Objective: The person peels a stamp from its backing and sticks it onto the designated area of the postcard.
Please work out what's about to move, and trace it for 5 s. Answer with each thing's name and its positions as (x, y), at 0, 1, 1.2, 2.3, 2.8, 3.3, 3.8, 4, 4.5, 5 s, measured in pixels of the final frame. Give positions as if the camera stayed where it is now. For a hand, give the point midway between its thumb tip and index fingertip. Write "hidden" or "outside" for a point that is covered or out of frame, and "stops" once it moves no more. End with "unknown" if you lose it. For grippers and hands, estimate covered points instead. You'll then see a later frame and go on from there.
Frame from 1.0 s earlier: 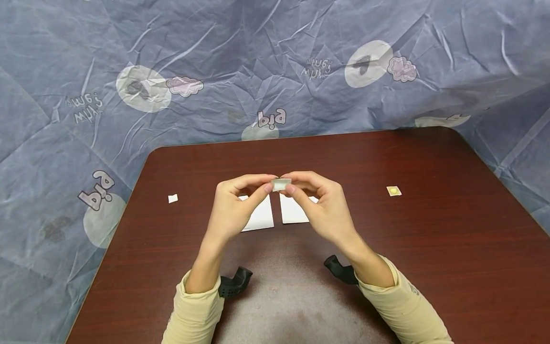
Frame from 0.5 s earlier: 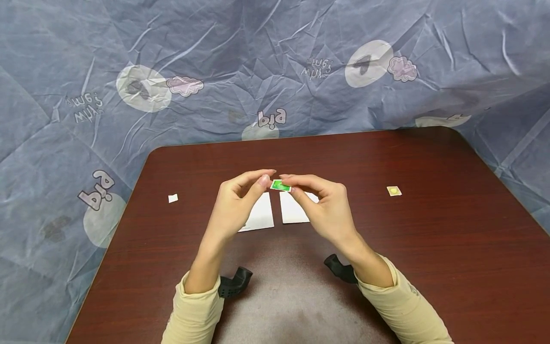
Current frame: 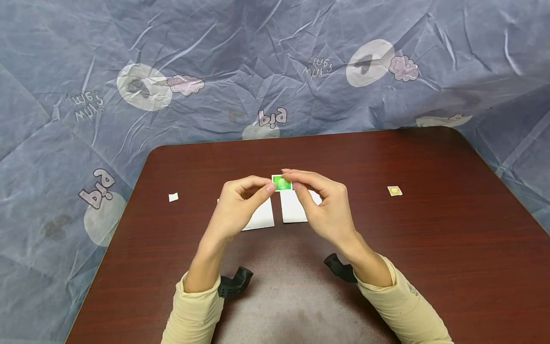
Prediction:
green postage stamp: (282, 183) (282, 185) (282, 180) (283, 183) (282, 184) (286, 181) (292, 171) (292, 171) (290, 172) (287, 174)
left hand: (281, 188) (283, 191) (283, 189) (284, 184) (284, 187) (287, 183) (281, 175) (273, 180) (246, 188) (242, 193)

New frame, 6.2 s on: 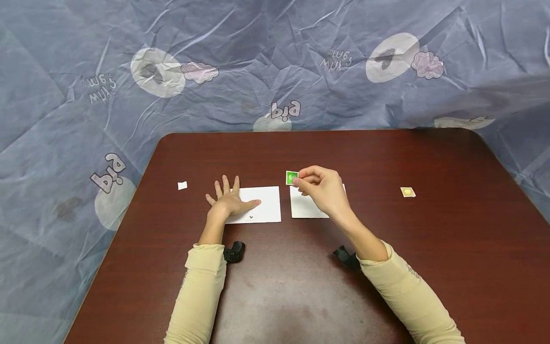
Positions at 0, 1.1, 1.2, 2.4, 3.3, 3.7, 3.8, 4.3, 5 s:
green postage stamp: (292, 178) (276, 190) stops
right hand: (301, 181) (284, 191) (283, 191) (281, 190) (280, 190) (281, 190) (280, 191) (283, 189) (280, 175)

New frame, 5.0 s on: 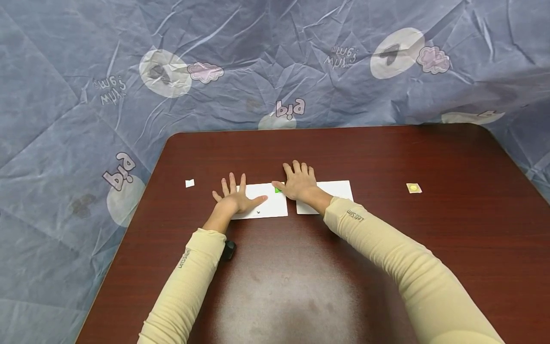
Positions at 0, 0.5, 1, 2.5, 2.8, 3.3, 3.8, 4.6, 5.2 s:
right hand: (284, 172) (285, 171) (286, 173) (287, 174) (287, 174) (287, 174) (289, 172) (312, 167) (386, 166)

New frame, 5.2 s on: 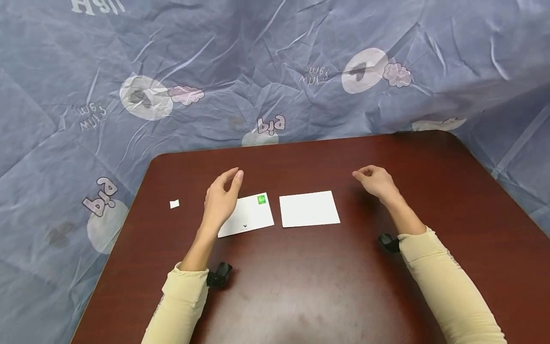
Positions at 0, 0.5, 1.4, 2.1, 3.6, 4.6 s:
yellow postage stamp: (390, 192) (389, 193) (394, 191) (391, 186) (277, 178) (268, 179)
left hand: (246, 170) (258, 164) (267, 166) (274, 170) (279, 179) (269, 177)
right hand: (362, 173) (394, 189) (406, 193) (400, 185) (287, 179) (278, 179)

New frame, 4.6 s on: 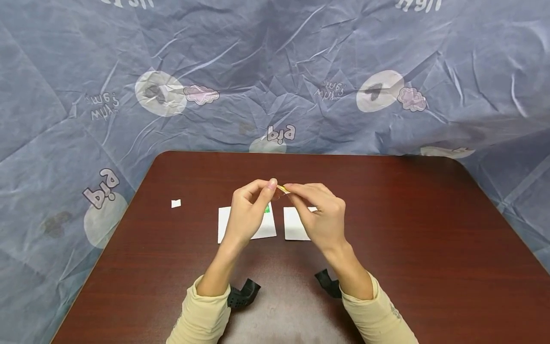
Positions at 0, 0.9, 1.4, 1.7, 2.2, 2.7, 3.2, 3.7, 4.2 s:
left hand: (284, 188) (291, 187) (291, 189) (291, 190) (293, 191) (293, 192) (295, 193) (295, 186) (294, 193)

